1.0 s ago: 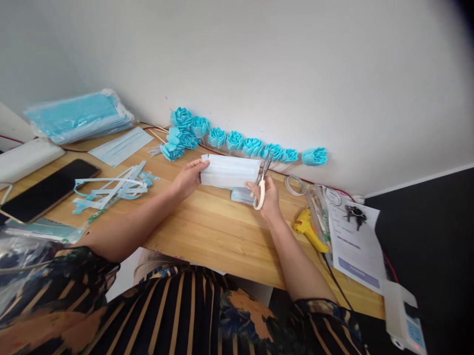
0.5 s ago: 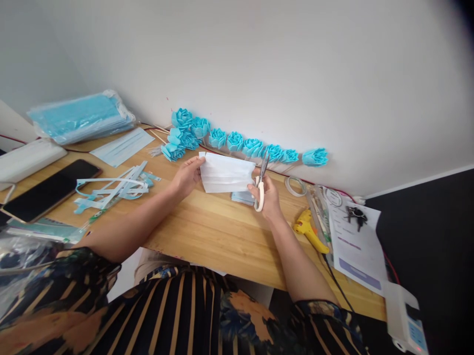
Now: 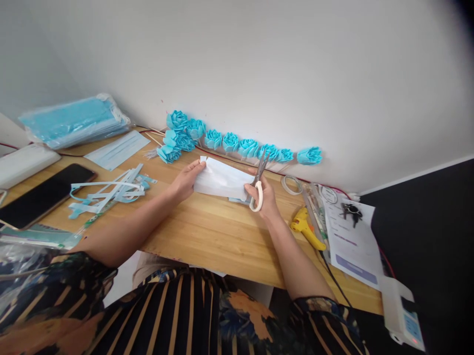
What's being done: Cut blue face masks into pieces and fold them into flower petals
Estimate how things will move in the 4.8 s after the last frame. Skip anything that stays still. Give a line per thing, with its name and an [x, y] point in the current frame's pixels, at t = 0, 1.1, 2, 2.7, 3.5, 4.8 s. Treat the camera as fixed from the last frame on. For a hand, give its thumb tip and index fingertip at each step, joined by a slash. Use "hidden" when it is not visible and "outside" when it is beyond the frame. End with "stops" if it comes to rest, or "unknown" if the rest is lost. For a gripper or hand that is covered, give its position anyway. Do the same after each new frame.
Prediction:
pale blue pleated face mask: [224, 179] [229, 177] [227, 180] [230, 178] [230, 177] [232, 174]
left hand: [208, 162]/[210, 165] [212, 168]/[209, 160] [211, 168]/[209, 172] [211, 170]/[210, 168] [210, 172]/[210, 165] [213, 176]/[214, 165]

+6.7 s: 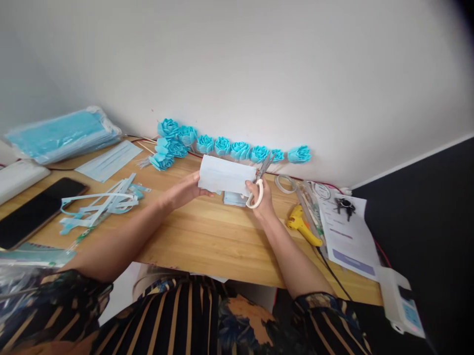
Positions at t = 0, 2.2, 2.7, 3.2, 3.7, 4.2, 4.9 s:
pale blue pleated face mask: [226, 176] [232, 177] [227, 175] [208, 168] [187, 156] [195, 163] [201, 168]
white-handled scissors: [259, 179] [261, 179] [262, 181] [256, 180] [234, 194] [234, 192] [238, 189]
left hand: [201, 176]/[217, 174] [255, 244]/[253, 242] [235, 189]/[223, 200] [211, 165]/[214, 176] [190, 151]/[202, 157] [214, 165]/[212, 183] [220, 175]/[216, 184]
right hand: [246, 181]/[250, 178] [251, 180]/[252, 176] [248, 182]/[250, 172] [247, 180]/[245, 172] [227, 200]/[219, 192] [227, 196]/[220, 187] [232, 192]/[223, 184]

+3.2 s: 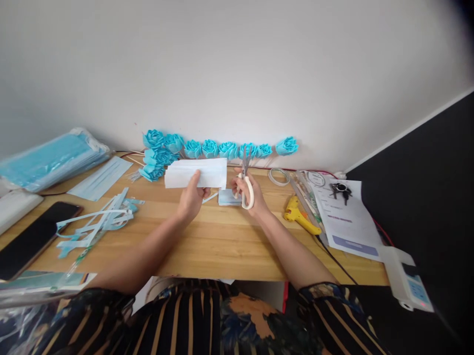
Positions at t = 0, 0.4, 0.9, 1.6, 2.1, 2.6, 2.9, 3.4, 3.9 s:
pale blue pleated face mask: [197, 173] [174, 165] [182, 171] [189, 175] stops
white-handled scissors: [245, 178] [225, 195] [225, 193] [228, 190] stops
left hand: [199, 169]/[204, 180] [175, 159]/[189, 163] [201, 170]/[201, 188] [209, 178]/[207, 187] [208, 179]/[205, 190] [209, 177]/[203, 190] [209, 176]/[202, 191] [209, 176]/[202, 189] [205, 174]/[202, 192]
right hand: [236, 179]/[234, 172] [218, 202]/[211, 195] [218, 198]/[211, 189] [221, 194]/[214, 187] stops

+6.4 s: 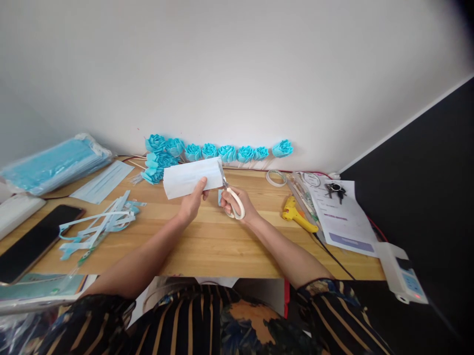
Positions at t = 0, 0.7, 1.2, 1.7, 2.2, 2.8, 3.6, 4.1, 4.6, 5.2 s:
pale blue pleated face mask: [193, 177] [193, 180] [197, 181] [198, 182] [199, 181] [193, 178] [191, 176] [187, 169] [199, 162] [200, 170]
white-handled scissors: [228, 188] [228, 188] [230, 189] [230, 188] [231, 189] [226, 193] [223, 197] [222, 197] [228, 192] [230, 203]
left hand: [205, 177]/[203, 194] [209, 184]/[201, 193] [212, 185]/[204, 199] [214, 186]/[207, 199] [214, 186]/[206, 199] [205, 177]/[198, 165] [205, 176]/[198, 163] [206, 177]/[202, 162] [213, 178]/[209, 168] [214, 188]/[212, 176]
right hand: [221, 191]/[223, 199] [224, 188]/[220, 195] [227, 188]/[223, 195] [226, 188]/[224, 196] [225, 188]/[225, 197] [218, 193]/[216, 194] [214, 198]/[211, 194] [215, 198]/[209, 194] [222, 196]/[215, 192] [224, 207]/[216, 198]

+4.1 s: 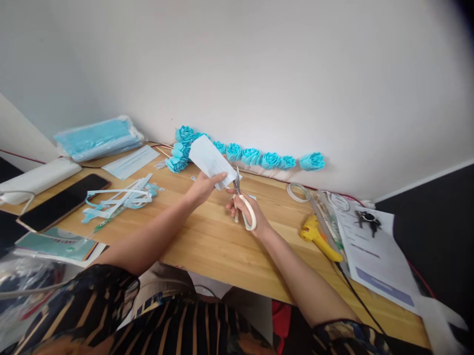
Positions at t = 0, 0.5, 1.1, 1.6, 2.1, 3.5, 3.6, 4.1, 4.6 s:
pale blue pleated face mask: [212, 162] [225, 157] [224, 166] [224, 163] [224, 164] [223, 164] [223, 165] [221, 166] [226, 170]
white-handled scissors: [241, 197] [249, 194] [248, 206] stops
left hand: [229, 173]/[227, 159] [236, 175]/[233, 166] [235, 186]/[234, 175] [235, 184]/[234, 174] [235, 184]/[234, 175] [234, 182]/[233, 174] [233, 180]/[232, 174] [234, 180]/[232, 174] [237, 185]/[235, 175]
right hand: [234, 196]/[227, 192] [243, 195]/[234, 191] [242, 208]/[233, 198] [241, 207]/[232, 200] [242, 207]/[233, 200] [238, 209]/[233, 201] [237, 209]/[233, 200] [237, 210]/[232, 202] [237, 210]/[239, 208]

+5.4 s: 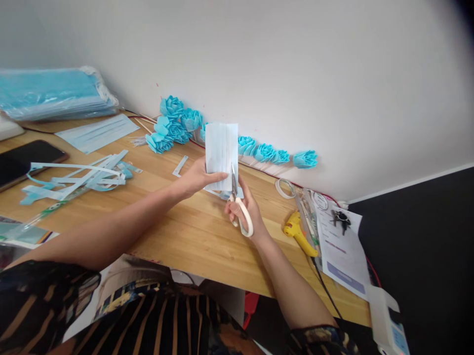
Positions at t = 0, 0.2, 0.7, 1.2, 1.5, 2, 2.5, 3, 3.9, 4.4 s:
pale blue pleated face mask: [221, 156] [220, 157] [219, 157] [219, 158] [218, 158] [217, 163] [219, 166] [219, 168] stops

